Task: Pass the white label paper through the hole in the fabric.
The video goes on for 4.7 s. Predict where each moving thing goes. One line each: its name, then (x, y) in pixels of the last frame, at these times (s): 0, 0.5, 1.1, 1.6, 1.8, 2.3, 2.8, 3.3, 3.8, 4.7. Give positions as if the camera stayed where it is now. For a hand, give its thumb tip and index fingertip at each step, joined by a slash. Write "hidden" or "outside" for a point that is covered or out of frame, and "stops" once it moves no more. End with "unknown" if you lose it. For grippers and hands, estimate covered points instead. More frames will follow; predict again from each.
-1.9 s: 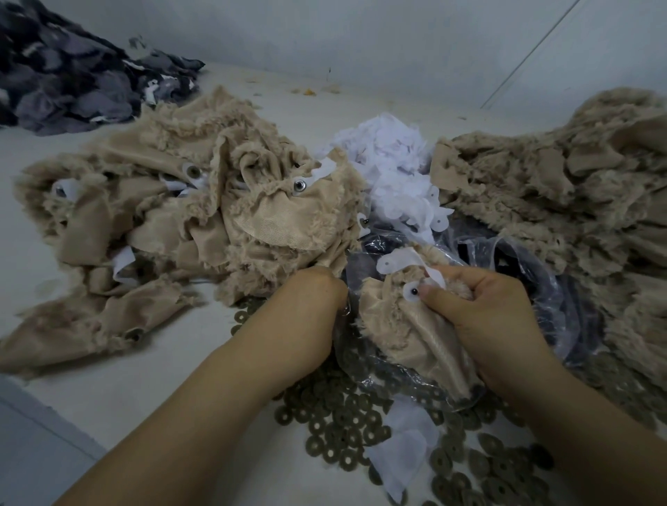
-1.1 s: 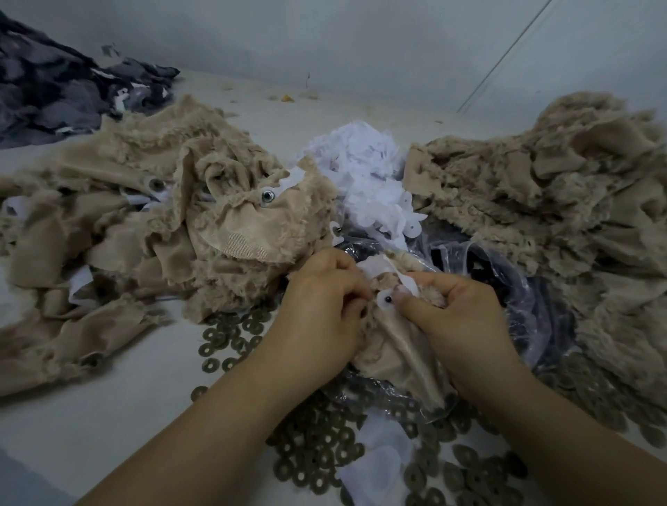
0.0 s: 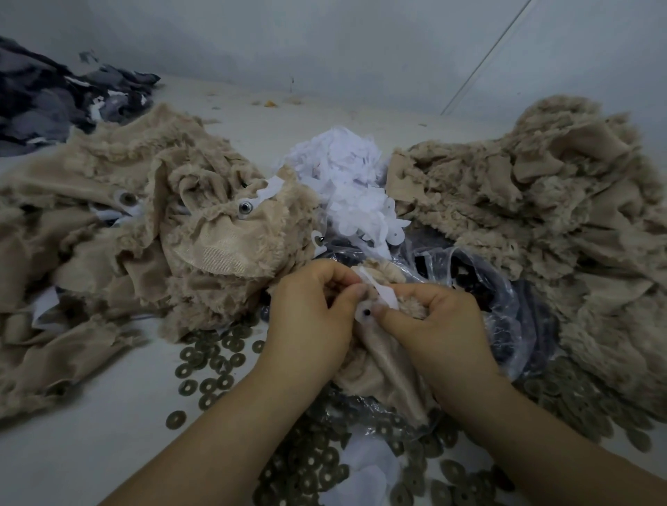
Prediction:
tan furry fabric piece: (381, 355) (386, 359) (387, 355) (390, 358) (390, 357) (391, 358) (387, 351) (379, 348) (382, 341) (384, 340)
white label strip: (377, 286) (377, 284) (378, 281) (376, 287) (377, 288) (378, 288) (379, 273) (375, 277) (373, 303) (366, 315)
dark round washer: hidden hidden hidden hidden hidden hidden (378, 301) (374, 311) (360, 325) hidden
left hand: (360, 283)/(368, 288) (376, 289)/(373, 302) (372, 307)/(372, 304) (379, 312)/(374, 316) (381, 313)/(373, 317) (384, 312)/(377, 312) (376, 304)/(377, 296) (348, 284)/(338, 274) (354, 280)/(358, 287) (373, 291)/(371, 289)
right hand: (372, 303)/(372, 288) (373, 304)/(370, 290) (376, 301)/(375, 291) (378, 304)/(376, 288) (377, 305)/(378, 287) (382, 303)/(377, 288) (390, 292)/(375, 282) (387, 297)/(376, 285) (408, 267)/(398, 286) (403, 268)/(359, 274)

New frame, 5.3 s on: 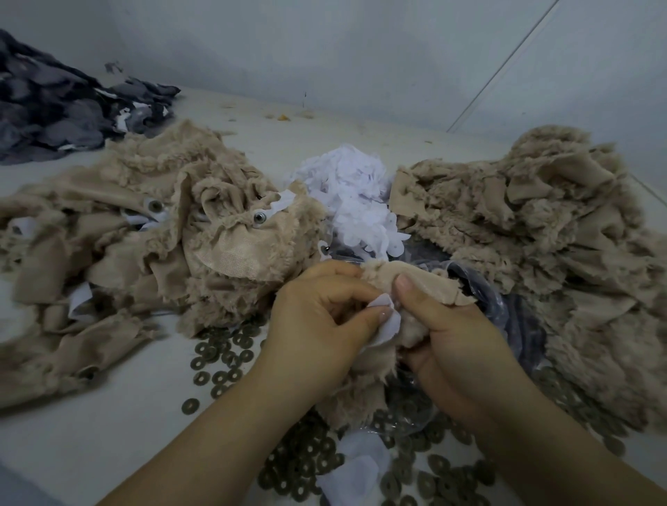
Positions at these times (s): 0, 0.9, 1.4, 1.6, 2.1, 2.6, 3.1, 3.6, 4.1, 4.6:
tan furry fabric piece: (386, 342) (386, 340) (384, 341) (384, 343) (379, 345) (379, 352) (379, 354) (376, 355) (388, 353) (380, 351)
white label strip: (384, 321) (379, 324) (374, 337) (374, 336) (376, 338) (374, 339) (378, 344) (381, 339) (386, 333) (372, 327)
left hand: (388, 305)/(394, 306) (382, 309)/(381, 312) (375, 315)/(370, 321) (375, 316)/(369, 322) (371, 315)/(367, 323) (388, 301)/(366, 314) (363, 289)/(369, 320) (374, 298)/(370, 312) (375, 333)/(378, 311) (374, 298)/(377, 305)
right hand: (398, 279)/(367, 288) (388, 284)/(345, 295) (376, 303)/(363, 300) (383, 302)/(362, 295) (374, 301)/(361, 297) (381, 292)/(358, 304) (380, 297)/(355, 301) (382, 294)/(359, 305) (379, 296)/(358, 325) (376, 298)/(363, 315)

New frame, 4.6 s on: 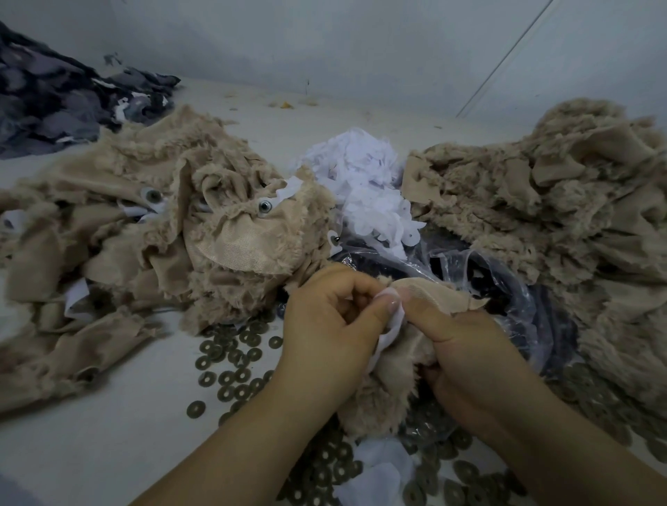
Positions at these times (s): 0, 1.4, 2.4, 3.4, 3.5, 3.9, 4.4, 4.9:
tan furry fabric piece: (400, 349) (377, 329) (380, 335) (376, 336) (377, 337) (389, 339) (394, 337) (390, 352)
white label strip: (391, 323) (346, 299) (353, 305) (353, 307) (354, 308) (371, 319) (379, 325) (384, 328)
left hand: (393, 291)/(396, 299) (352, 264)/(352, 265) (361, 268)/(359, 270) (362, 269)/(360, 274) (365, 269)/(360, 272) (381, 287)/(375, 289) (390, 293)/(380, 293) (397, 299)/(386, 293)
right hand: (395, 291)/(380, 310) (465, 329)/(443, 319) (405, 326)/(399, 323) (397, 318)/(406, 321) (398, 322)/(406, 312) (397, 309)/(385, 310) (391, 301)/(404, 263) (403, 310)/(390, 275)

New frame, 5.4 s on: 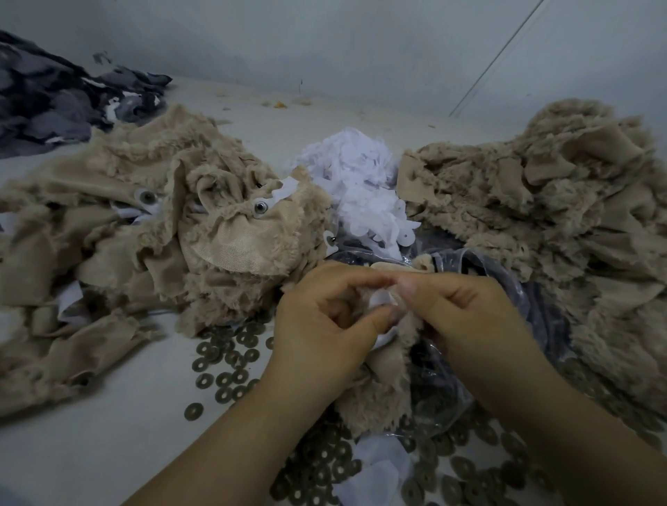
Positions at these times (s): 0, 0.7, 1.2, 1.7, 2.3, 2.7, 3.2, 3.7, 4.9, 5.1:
white label strip: (384, 321) (391, 335) (392, 342) (389, 347) (386, 346) (381, 351) (376, 353) (382, 350) (377, 356) (378, 355)
left hand: (396, 303)/(398, 272) (386, 302)/(391, 284) (379, 293)/(382, 279) (371, 283)/(373, 281) (370, 290)/(367, 290) (371, 288)/(376, 293) (385, 294)/(382, 294) (386, 298)/(388, 299) (372, 293)/(375, 306) (369, 291)/(371, 307)
right hand: (394, 278)/(375, 277) (385, 307)/(381, 276) (396, 298)/(389, 277) (394, 297)/(386, 278) (400, 299)/(384, 282) (400, 300)/(389, 281) (389, 296)/(387, 278) (390, 298)/(385, 275) (395, 294)/(396, 300) (394, 295)/(396, 297)

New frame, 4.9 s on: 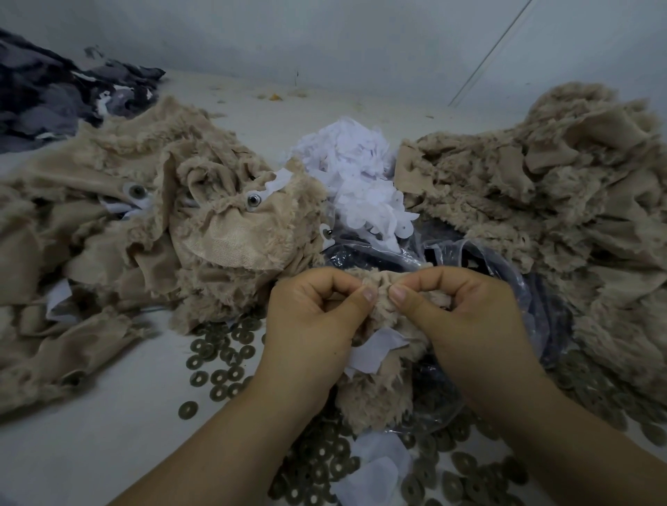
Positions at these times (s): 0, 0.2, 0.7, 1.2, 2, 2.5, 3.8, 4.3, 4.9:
white label strip: (375, 351) (376, 350) (377, 351) (388, 340) (374, 323) (369, 322) (362, 318) (363, 316) (364, 323)
left hand: (369, 286)/(372, 300) (366, 284)/(368, 300) (374, 290)/(370, 306) (379, 335)/(404, 313) (384, 295)/(376, 316) (381, 294)/(373, 316) (332, 319)/(355, 271) (347, 274)/(361, 268) (370, 269)/(381, 262)
right hand: (393, 287)/(394, 293) (391, 288)/(393, 290) (386, 293)/(391, 296) (390, 290)/(396, 295) (378, 296)/(391, 303) (379, 292)/(382, 296) (383, 290)/(390, 297) (382, 288)/(392, 296) (378, 291)/(384, 302)

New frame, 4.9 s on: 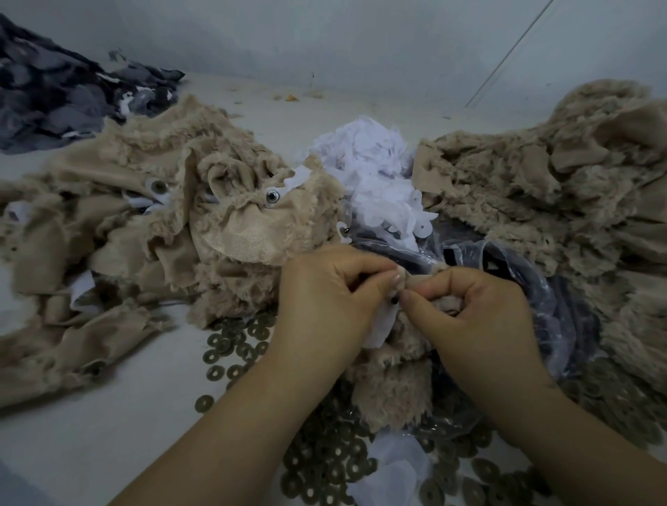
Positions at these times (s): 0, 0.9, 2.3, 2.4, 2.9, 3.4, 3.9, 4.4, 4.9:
tan furry fabric piece: (394, 353) (393, 349) (400, 346) (401, 347) (404, 344) (397, 257) (416, 261) (303, 207) (294, 203)
white label strip: (382, 322) (389, 326) (402, 326) (403, 327) (391, 290) (395, 272) (370, 274) (299, 192) (265, 211)
dark round washer: hidden hidden hidden hidden (410, 266) (424, 267) (387, 282) (335, 235) (298, 201)
clear plastic bag: (444, 396) (444, 396) (444, 396) (444, 396) (444, 396) (444, 396) (444, 396) (378, 336) (426, 354)
left hand: (390, 267)/(402, 260) (385, 295)/(386, 282) (408, 294)/(409, 290) (411, 297)/(411, 294) (411, 304)/(409, 235) (421, 283)/(414, 261) (358, 280)/(401, 263) (316, 195)/(284, 196) (395, 263)/(405, 250)
right hand: (397, 290)/(404, 301) (404, 287)/(413, 294) (411, 286)/(409, 279) (412, 285)/(408, 277) (433, 269)/(418, 251) (380, 318)/(378, 260) (376, 308)/(421, 177) (352, 277)/(339, 267) (434, 269)/(434, 268)

